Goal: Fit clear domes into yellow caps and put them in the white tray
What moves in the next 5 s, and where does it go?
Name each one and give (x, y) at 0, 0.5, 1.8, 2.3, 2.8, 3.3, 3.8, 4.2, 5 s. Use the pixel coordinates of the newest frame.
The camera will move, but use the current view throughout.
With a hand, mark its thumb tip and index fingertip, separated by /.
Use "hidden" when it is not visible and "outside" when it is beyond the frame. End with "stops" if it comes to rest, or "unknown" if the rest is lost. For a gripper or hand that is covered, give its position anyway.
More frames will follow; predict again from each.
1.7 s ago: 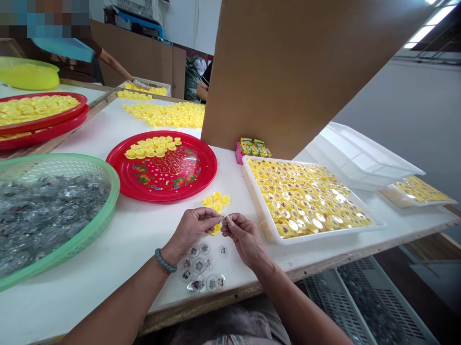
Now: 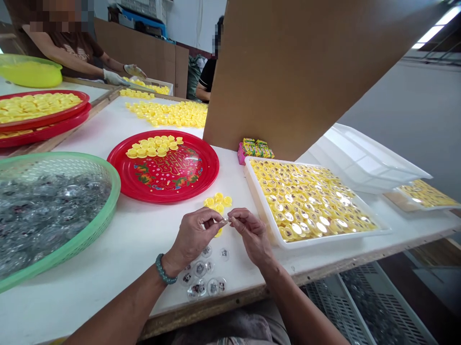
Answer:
yellow cap: (218, 232) (218, 232) (218, 230) (219, 232) (222, 233) (235, 231) stops
clear printed dome: (226, 219) (227, 224) (218, 226) (220, 228) (221, 230) (230, 229) (238, 227) (238, 227) hidden
yellow cap: (219, 208) (219, 208) (219, 208) (219, 208) (219, 208) (218, 210) (208, 217) (208, 220) hidden
clear printed dome: hidden hidden hidden hidden hidden hidden hidden (203, 247) (223, 219)
left hand: (225, 222)/(225, 222) (227, 224)/(225, 224) (210, 230)/(216, 228) (216, 227)/(220, 224) (228, 228)/(218, 224) (210, 219)/(209, 214) (210, 221)/(214, 211) (208, 225)/(216, 213) (223, 220)/(222, 216)
right hand: (235, 221)/(232, 218) (233, 221)/(233, 220) (225, 232)/(216, 230) (224, 234)/(217, 233) (224, 233)/(220, 234) (231, 210)/(225, 214) (208, 245)/(202, 241) (209, 250)/(203, 249) (229, 220)/(230, 219)

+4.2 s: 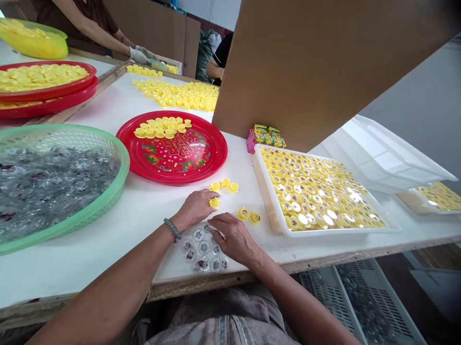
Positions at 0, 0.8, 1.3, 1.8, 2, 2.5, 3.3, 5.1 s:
yellow cap: (214, 203) hidden hidden hidden hidden (213, 207) (214, 205) (225, 217)
clear printed dome: (207, 227) (230, 202) (229, 202) (229, 201) (227, 200) (221, 196) (231, 207) (225, 212)
left hand: (213, 207)/(221, 197) (230, 203)/(228, 199) (228, 199)/(224, 202) (228, 203)/(230, 199) (227, 204)/(230, 201) (223, 195)/(219, 193) (213, 201)/(216, 198) (230, 214)/(225, 210)
right hand: (213, 231)/(208, 230) (235, 203)/(237, 202) (234, 202)/(233, 203) (236, 203)/(234, 205) (236, 201)/(230, 203) (223, 200)/(219, 190) (230, 211)/(228, 202) unknown

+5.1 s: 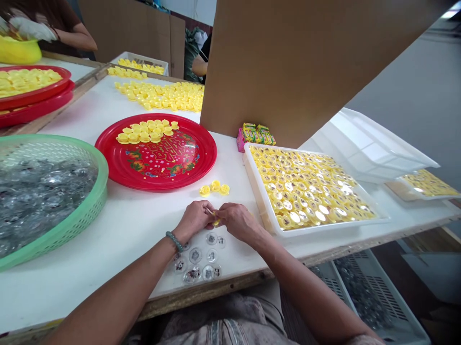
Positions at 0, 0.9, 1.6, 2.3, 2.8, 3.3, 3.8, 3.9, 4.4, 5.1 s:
yellow cap: (216, 221) (226, 220) stops
clear printed dome: (216, 217) (227, 220) stops
yellow cap: (205, 191) (196, 198) (194, 203) (198, 206) (202, 213) (200, 216) stops
clear printed dome: hidden hidden hidden hidden hidden hidden hidden hidden (193, 233) (208, 204)
left hand: (221, 218)/(216, 214) (198, 202)/(200, 197) (197, 205)/(198, 200) (201, 209)/(205, 202) (206, 214)/(209, 206) (198, 206)/(203, 198) (193, 197)/(196, 196) (193, 196)/(196, 197) (196, 197)/(197, 197) (210, 211)/(207, 198)

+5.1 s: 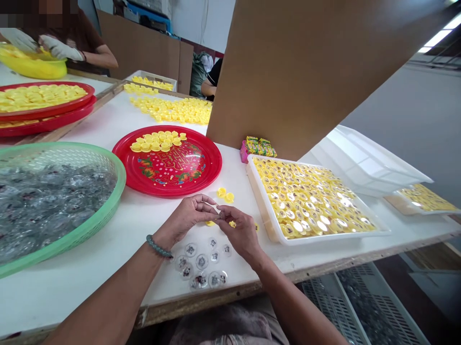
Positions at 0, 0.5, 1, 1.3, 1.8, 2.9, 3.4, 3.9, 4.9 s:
yellow cap: (210, 223) (210, 223) (210, 223) (210, 223) (213, 217) (218, 223) (225, 229) stops
clear printed dome: (218, 210) (218, 209) (221, 213) (219, 212) (215, 214) (217, 220) (226, 227) stops
yellow cap: (221, 193) (221, 193) (221, 193) (221, 193) (221, 193) (221, 193) (221, 193) (205, 210) hidden
yellow cap: (229, 197) (229, 197) (229, 197) (229, 197) (229, 197) (229, 197) (229, 199) (220, 192) (220, 192)
left hand: (220, 216)/(216, 204) (219, 214)/(215, 205) (217, 211)/(213, 200) (214, 208)/(211, 199) (211, 218)/(212, 209) (214, 217)/(211, 209) (219, 219)/(216, 213) (211, 214)/(209, 207) (217, 210)/(217, 205)
right hand: (218, 220)/(217, 207) (217, 222)/(214, 210) (216, 220)/(215, 207) (216, 219)/(215, 209) (214, 223)/(211, 213) (217, 227)/(213, 220) (232, 197)/(228, 196) (225, 226)/(218, 222) (220, 213)/(219, 198)

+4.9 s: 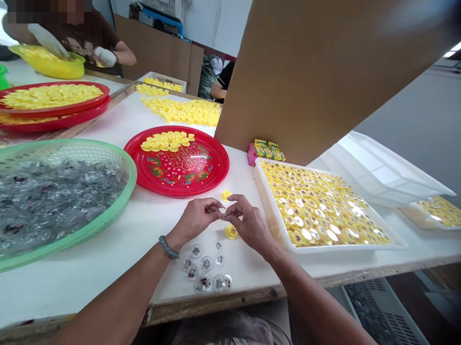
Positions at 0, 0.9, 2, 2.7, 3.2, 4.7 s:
left hand: (225, 213)/(224, 208) (222, 206)/(220, 205) (211, 214)/(212, 211) (210, 210)/(213, 210) (210, 212)/(212, 211) (216, 212)/(215, 210)
right hand: (227, 216)/(227, 201) (219, 212)/(215, 203) (218, 214)/(209, 209) (217, 216)/(215, 212) (217, 216)/(214, 215) (220, 218)/(218, 220)

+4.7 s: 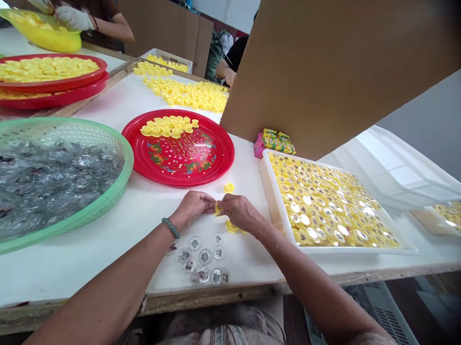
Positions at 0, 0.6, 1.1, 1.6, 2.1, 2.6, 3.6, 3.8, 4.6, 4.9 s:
yellow cap: (218, 209) (220, 212) (219, 213) (234, 210) (234, 210) (234, 210) hidden hidden hidden hidden
clear printed dome: (218, 206) (220, 210) (219, 211) (234, 208) (234, 208) (234, 209) hidden hidden hidden hidden
yellow cap: (229, 188) (229, 188) (229, 188) (229, 188) (207, 203) (212, 206) (211, 209) (211, 209) (214, 206) (218, 210)
clear printed dome: hidden hidden hidden hidden hidden (214, 240) (219, 195) (220, 196) (220, 205) (220, 208)
left hand: (218, 205)/(216, 203) (226, 206)/(217, 205) (226, 206)/(217, 205) (216, 202)/(213, 200) (211, 207)/(213, 190) (211, 211)/(214, 200) (220, 193)/(216, 192) (217, 191)/(214, 192) (208, 205)/(217, 196) (210, 208)/(218, 204)
right hand: (221, 211)/(219, 213) (219, 213)/(218, 210) (220, 215)/(221, 208) (233, 204)/(233, 199) (216, 206)/(209, 204) (221, 243)/(216, 244) (215, 203)/(214, 193) (214, 199)/(214, 193) (219, 210)/(215, 205) (223, 211)/(218, 206)

